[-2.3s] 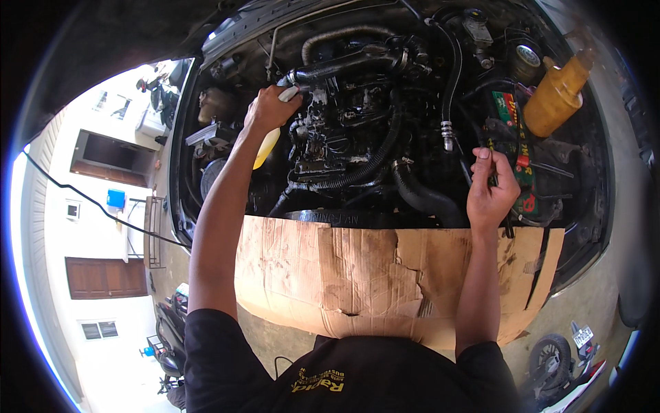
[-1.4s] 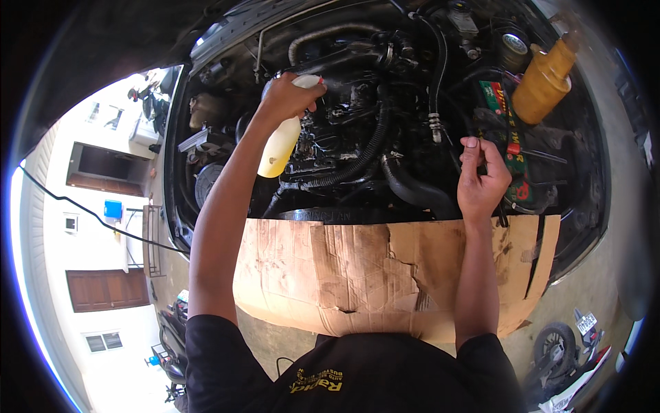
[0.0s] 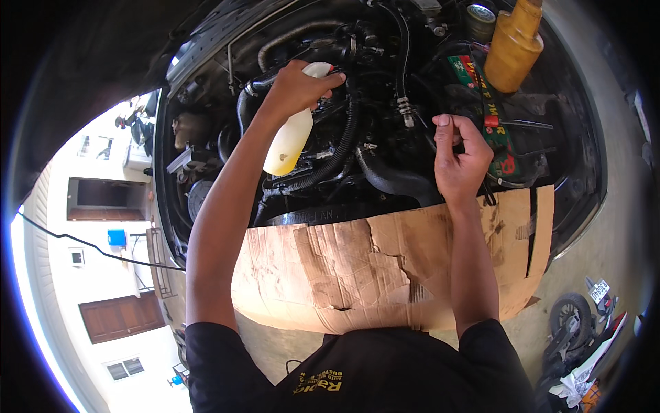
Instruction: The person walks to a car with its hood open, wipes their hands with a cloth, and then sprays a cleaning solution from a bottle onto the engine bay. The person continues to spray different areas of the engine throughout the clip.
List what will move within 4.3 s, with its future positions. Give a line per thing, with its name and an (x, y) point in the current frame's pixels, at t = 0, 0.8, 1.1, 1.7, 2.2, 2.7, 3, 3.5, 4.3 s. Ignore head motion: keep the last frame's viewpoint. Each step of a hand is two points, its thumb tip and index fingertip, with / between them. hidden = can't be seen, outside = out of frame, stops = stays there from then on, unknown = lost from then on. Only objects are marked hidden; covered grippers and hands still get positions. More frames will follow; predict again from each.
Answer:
white spray bottle with red nozzle and yellow liquid: (293, 129) (316, 103) (309, 99) (199, 202) (211, 233) (222, 233) (237, 265) (223, 253) (226, 249)
left hand: (344, 77)/(321, 77) (362, 51)/(344, 56) (352, 45)/(337, 49) (197, 138)/(200, 156) (194, 184)/(200, 204) (203, 193)/(211, 202) (229, 228)/(235, 230) (223, 222)/(231, 223) (228, 211)/(236, 221)
right hand: (440, 117)/(440, 120) (441, 117)/(441, 120) (442, 115)/(439, 118) (445, 106)/(442, 104) (331, 242)/(337, 238) (321, 243)/(329, 242) (325, 245)/(328, 244) (326, 258)/(325, 256) (334, 258)/(332, 255)

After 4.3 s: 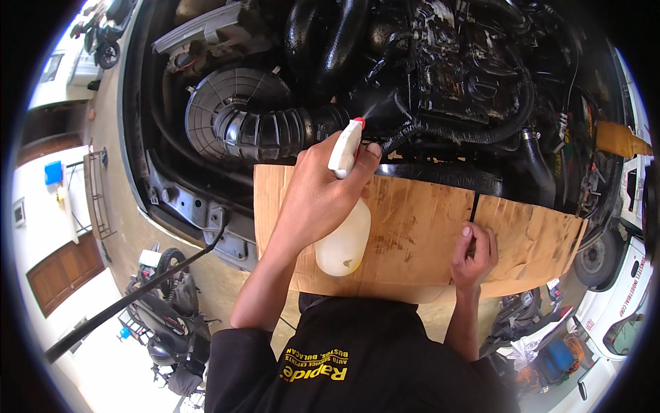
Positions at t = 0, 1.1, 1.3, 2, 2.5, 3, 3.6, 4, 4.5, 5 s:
white spray bottle with red nozzle and yellow liquid: (344, 215) (348, 179) (348, 185) (354, 178) (349, 159) (391, 208) (429, 197) (432, 172) (423, 142) (433, 145)
left hand: (378, 144)/(364, 161) (369, 92)/(355, 96) (373, 98)/(361, 110) (368, 89)/(360, 87) (363, 69)/(361, 78) (462, 212)/(412, 102) (360, 208)/(350, 179) (360, 196)/(360, 179) stops
right hand: (467, 228)/(465, 225) (468, 230)/(467, 227) (468, 230)/(466, 226) (466, 226)/(466, 222) (465, 226)/(466, 222) (416, 225)/(462, 165) (457, 120)/(457, 116) (461, 97)/(460, 101) (430, 51)/(442, 68) (439, 55)/(441, 73)

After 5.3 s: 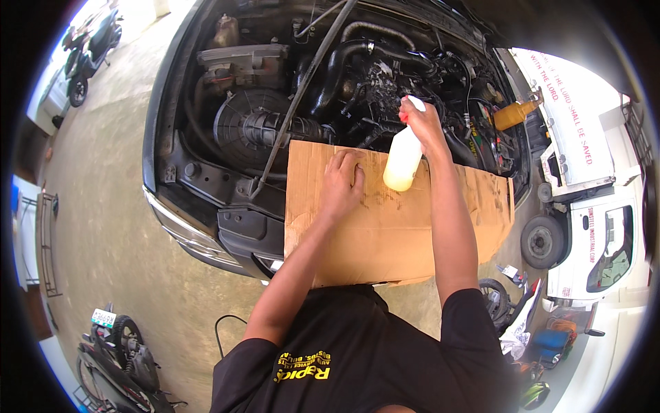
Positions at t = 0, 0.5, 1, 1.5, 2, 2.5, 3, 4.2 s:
white spray bottle with red nozzle and yellow liquid: (404, 151) (417, 178) (424, 189) (453, 180) (467, 186) (474, 189) (464, 201) (457, 151)
left hand: (357, 167)/(359, 157) (356, 168)/(359, 158) (354, 166)/(357, 159) (349, 165)/(354, 159) (341, 163)/(347, 156) (336, 161)/(340, 158) (336, 162)/(339, 160) (344, 162)/(347, 159)
right hand: (402, 97)/(399, 107) (417, 127)/(415, 130) (435, 140)/(432, 141) (465, 141)/(462, 142) (475, 147)/(474, 152) (476, 150)/(474, 154) (463, 157)/(458, 155) (464, 101)/(459, 106)

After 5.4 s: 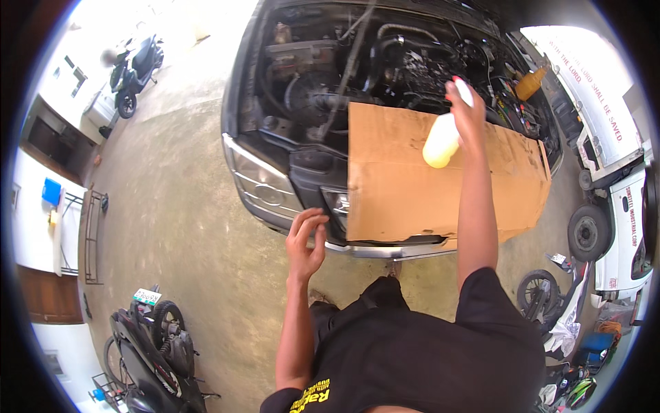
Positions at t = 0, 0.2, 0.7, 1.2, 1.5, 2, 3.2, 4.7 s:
white spray bottle with red nozzle and yellow liquid: (445, 133) (421, 158) (288, 133) (307, 86) (298, 63) (319, 34) (322, 58) (320, 58)
left hand: (320, 223)/(324, 218) (246, 238)/(252, 233) (199, 174)/(204, 171) (176, 111)/(181, 110) (179, 82)/(184, 81) (209, 44)/(212, 44) (317, 38)/(328, 41) (316, 57)/(330, 58)
right hand: (452, 83)/(453, 87) (433, 101)/(437, 105) (292, 76)/(313, 88) (324, 41)/(331, 54) (317, 18)/(320, 31) (337, 3)/(343, 12) (348, 34)/(348, 46) (350, 36)/(348, 48)

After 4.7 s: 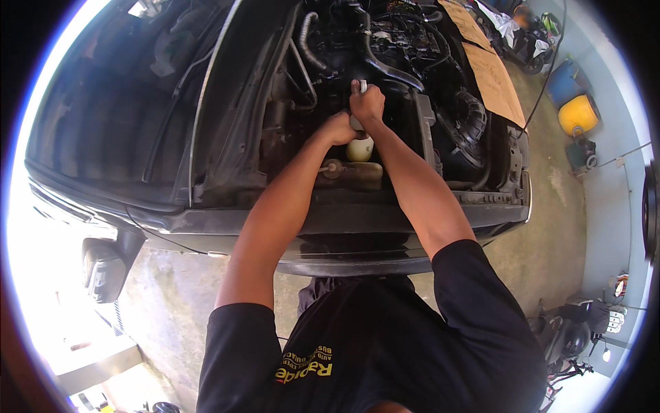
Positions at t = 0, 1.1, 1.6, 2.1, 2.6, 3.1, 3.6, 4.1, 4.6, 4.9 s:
white spray bottle with red nozzle and yellow liquid: (360, 136) (394, 139) (394, 142) (384, 142) (384, 135) (366, 125) (366, 128) (385, 107) (397, 108) (395, 111)
left hand: (368, 138)/(358, 124) (360, 158)/(360, 153) (340, 138)/(343, 135) (324, 124)/(327, 120) (327, 126)/(329, 122) (339, 132)/(334, 123) (340, 134)/(337, 127) (342, 135)/(340, 127) stops
right hand: (351, 83)/(359, 95) (380, 95)/(385, 106) (372, 101)/(378, 112) (369, 103)/(379, 110) (366, 93)/(376, 103) (347, 80)/(358, 89) (347, 76)/(358, 87) (389, 60)/(389, 71) (409, 59)/(404, 70) (411, 59)/(405, 69)

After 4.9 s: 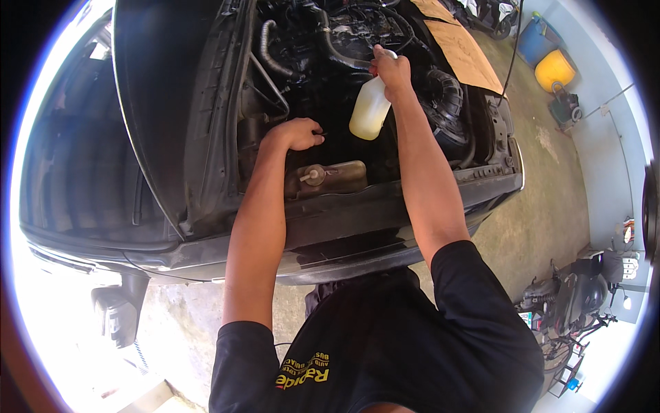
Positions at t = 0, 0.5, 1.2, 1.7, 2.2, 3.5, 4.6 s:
white spray bottle with red nozzle and yellow liquid: (372, 102) (378, 97) (350, 113) (342, 114) (338, 113) (354, 96) (371, 116)
left hand: (325, 139)/(323, 128) (328, 138)/(326, 128) (356, 121)/(322, 87) (349, 121)/(324, 89) (346, 117)/(328, 79) (365, 48)/(353, 53) (390, 61)/(387, 79)
right hand: (380, 46)/(376, 58) (385, 44)/(384, 58) (329, 57)/(336, 72) (314, 63)/(327, 74) (307, 64)/(319, 71) (351, 124)/(369, 79) (360, 130)/(374, 110)

